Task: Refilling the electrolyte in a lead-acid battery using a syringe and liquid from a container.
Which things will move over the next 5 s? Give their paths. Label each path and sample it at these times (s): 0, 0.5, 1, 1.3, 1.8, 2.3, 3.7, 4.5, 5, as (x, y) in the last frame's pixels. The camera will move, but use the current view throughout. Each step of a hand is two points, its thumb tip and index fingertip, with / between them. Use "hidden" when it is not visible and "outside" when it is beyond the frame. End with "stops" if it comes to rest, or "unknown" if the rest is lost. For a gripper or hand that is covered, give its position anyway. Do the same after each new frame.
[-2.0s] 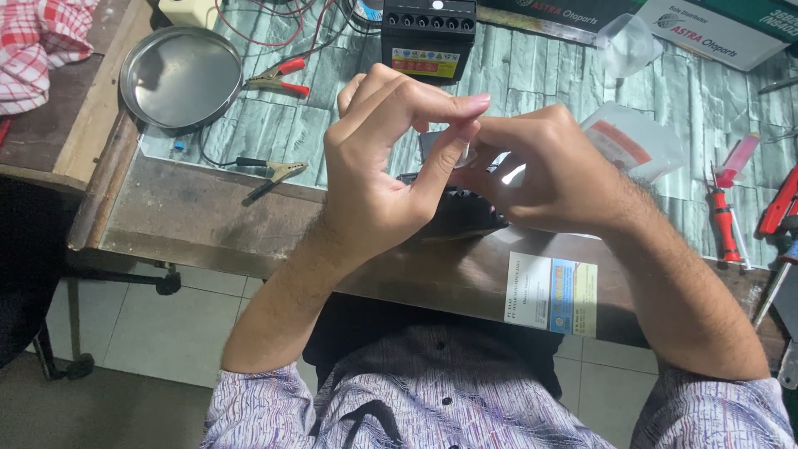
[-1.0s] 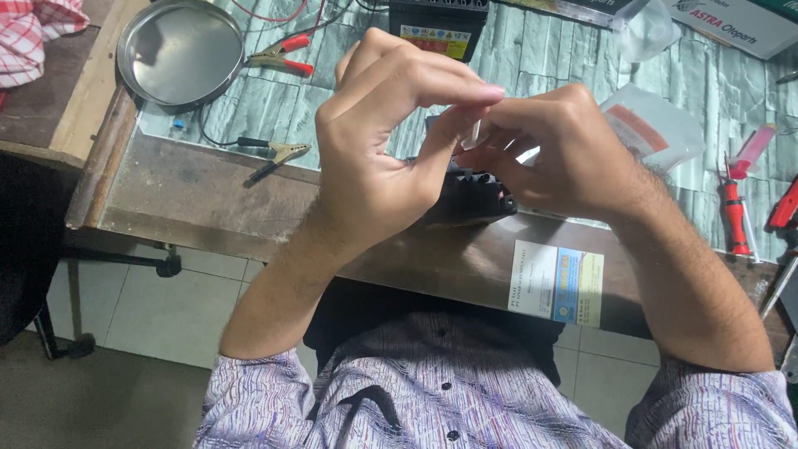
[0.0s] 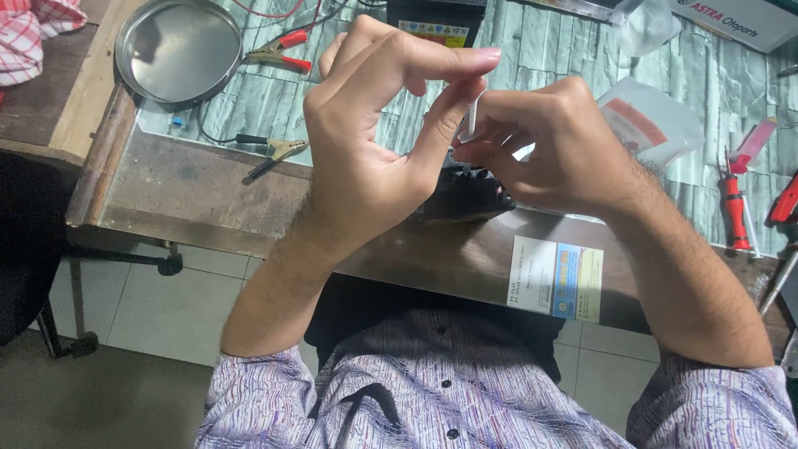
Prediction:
clear syringe with white plunger: (471, 118) (469, 119) (684, 67) outside outside outside (790, 140) (693, 135) (552, 105)
left hand: (477, 77)/(487, 63) (474, 74)/(482, 56) (535, 109)/(525, 74) (669, 119)/(660, 100) (692, 138)/(685, 120) (699, 141)/(683, 133) (743, 139)/(724, 139) (670, 162)/(668, 138) (473, 229)/(427, 114)
right hand: (474, 144)/(492, 158) (455, 154)/(480, 156) (603, 93)/(600, 99) outside unknown

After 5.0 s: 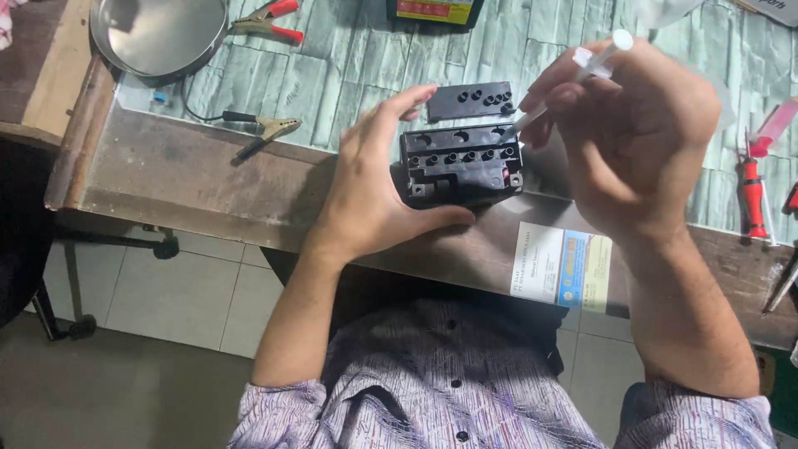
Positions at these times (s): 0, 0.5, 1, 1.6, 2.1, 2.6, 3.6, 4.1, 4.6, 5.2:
clear syringe with white plunger: (571, 77) (600, 130) (593, 144) (523, 149) (515, 150) (512, 153) (496, 147) (498, 143) (497, 144) (493, 135)
small black battery with open cells: (461, 165) (470, 191) stops
left hand: (477, 217)/(429, 90) (475, 240)/(438, 118) (474, 242)/(433, 126) (451, 187)/(449, 133) (522, 141)/(543, 123) (517, 131)/(525, 126) (512, 112)/(500, 131) (500, 100)/(514, 117) (498, 111)/(489, 126) (498, 69)/(499, 92)
right hand: (561, 75)/(555, 70) (591, 134)/(587, 127) (587, 146)/(583, 139) (508, 146)/(500, 147) (503, 156)/(506, 145) (484, 157)/(496, 150) (484, 150)/(490, 144) (482, 154)/(492, 142) (485, 152)/(482, 145) (484, 155)/(530, 161)

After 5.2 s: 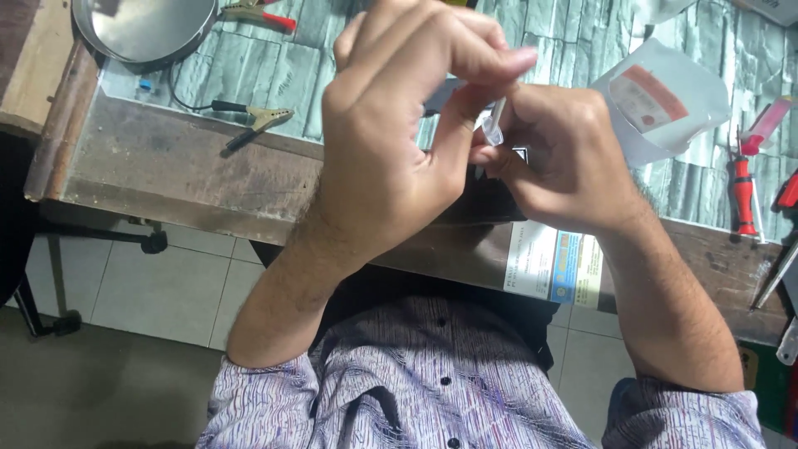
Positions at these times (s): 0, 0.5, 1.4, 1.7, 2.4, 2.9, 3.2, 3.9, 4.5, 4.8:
clear syringe with white plunger: (493, 127) (493, 132) (494, 128) (496, 137) (494, 132) (494, 128) (498, 132) (496, 130) (497, 129) (515, 115)
left hand: (500, 58)/(501, 81) (511, 90)/(497, 113) (490, 55)/(519, 48) (521, 76)/(502, 116) (500, 58)/(515, 69) (492, 52)/(524, 66) (510, 64)/(523, 72) (528, 74)/(513, 91) (516, 72)/(526, 58) (541, 94)/(548, 59)
right hand: (482, 148)/(528, 155) (481, 158)/(482, 120) (486, 157)/(498, 139) (487, 160)/(486, 123) (485, 158)/(486, 134) (483, 152)/(492, 135) (489, 154)/(489, 132) (494, 157)/(487, 128) (487, 150)/(493, 132) (493, 150)/(499, 136)

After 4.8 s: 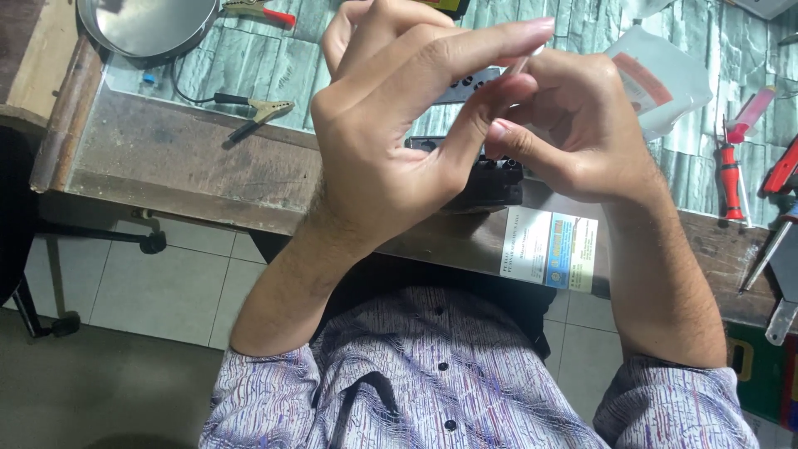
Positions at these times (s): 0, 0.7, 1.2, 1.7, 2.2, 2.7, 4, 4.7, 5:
clear syringe with white plunger: (505, 94) (493, 105) (677, 77) outside outside (786, 120) (732, 139) (779, 45) (779, 51)
left hand: (528, 71)/(532, 34) (506, 62)/outside (501, 104)/(487, 35) (600, 187)/(609, 156) (674, 184)/(663, 161) (719, 150)/(698, 133) (715, 146)/(734, 130) (746, 66)/(763, 54) (727, 72)/(735, 77)
right hand: (486, 131)/(491, 119) (480, 138)/(488, 122) (639, 90)/(617, 102) outside outside outside/(792, 149) (760, 195)/(682, 206) outside outside

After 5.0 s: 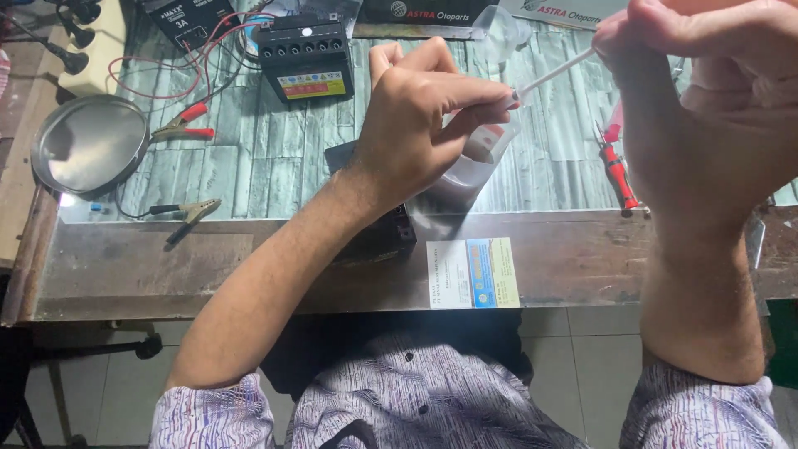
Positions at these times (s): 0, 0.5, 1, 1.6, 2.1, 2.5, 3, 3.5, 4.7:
clear syringe with white plunger: (524, 92) (520, 107) (516, 116) (355, 139) (346, 177) (360, 187) (348, 194) (345, 193) (354, 192)
left hand: (507, 111)/(512, 113) (518, 114)/(516, 122) (517, 121)/(513, 131) (379, 161)/(358, 151) (354, 184)/(348, 184) (365, 205)/(362, 195) (372, 203)/(356, 201) (364, 205)/(356, 198) (376, 212)/(361, 211)
right hand: (614, 4)/(648, 38) (543, 60)/(568, 108) (548, 79)/(570, 111) (444, 163)/(437, 132) (405, 186)/(386, 174) (370, 166)/(364, 159) (316, 167)/(319, 172) (315, 184)/(322, 175) (317, 162)/(354, 181)

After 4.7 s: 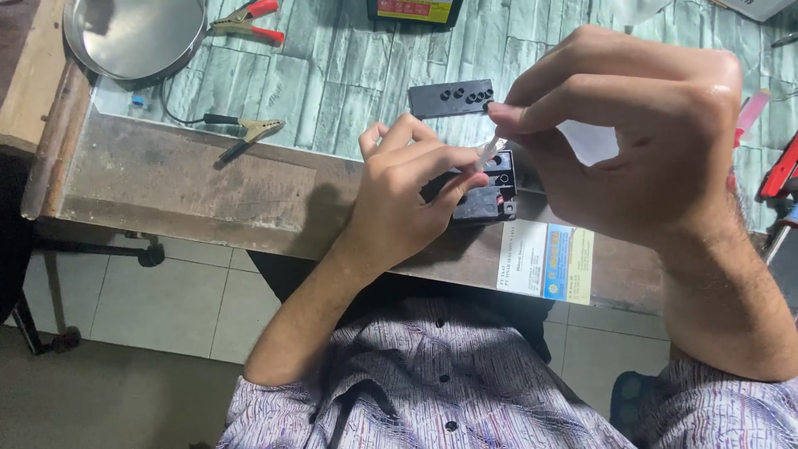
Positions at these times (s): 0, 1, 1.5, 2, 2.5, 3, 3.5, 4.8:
clear syringe with white plunger: (489, 152) (488, 150) (485, 152) (477, 161) (478, 159) (480, 152) (491, 133) (488, 146)
left hand: (488, 178)/(473, 173) (483, 173)/(478, 163) (476, 173)/(475, 165) (474, 167)/(468, 170) (467, 169)/(467, 174) (470, 168)/(471, 171) (473, 169)/(476, 168) (476, 175)/(474, 171)
right hand: (477, 106)/(522, 142) (493, 94)/(526, 134) (482, 101)/(523, 141) (473, 126)/(502, 166) (478, 152)/(500, 163) (477, 124)/(518, 151) (532, 48)/(580, 100) (495, 84)/(537, 121)

